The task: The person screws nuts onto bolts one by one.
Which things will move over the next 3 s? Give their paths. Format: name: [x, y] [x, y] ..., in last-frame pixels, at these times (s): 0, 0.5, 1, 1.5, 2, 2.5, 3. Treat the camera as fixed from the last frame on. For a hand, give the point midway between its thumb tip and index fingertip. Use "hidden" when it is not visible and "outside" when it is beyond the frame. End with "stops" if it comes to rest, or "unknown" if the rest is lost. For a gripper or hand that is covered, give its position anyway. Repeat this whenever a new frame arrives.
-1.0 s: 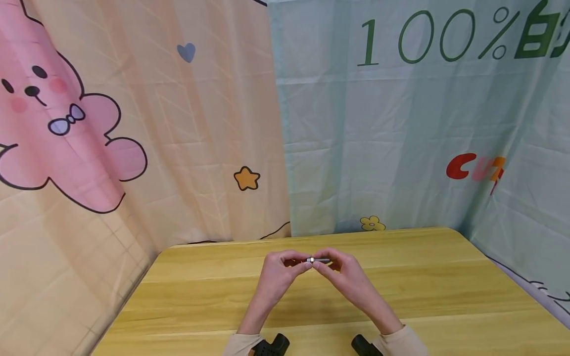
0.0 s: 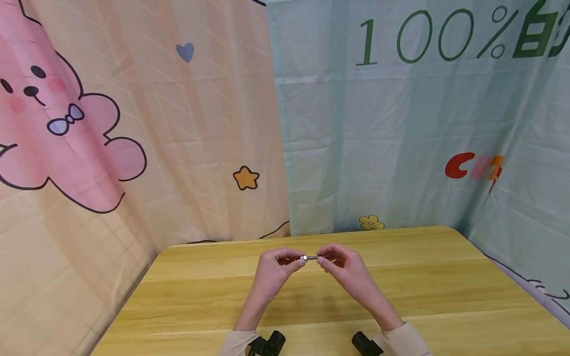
silver bolt with hex nut: [310, 258] [309, 261] [307, 267] [304, 279] stops
left hand: [304, 261] [303, 263] [301, 270] [298, 283] [298, 286] [298, 286] [293, 276]
right hand: [315, 259] [314, 264] [311, 270] [308, 282] [309, 286] [309, 286] [312, 278]

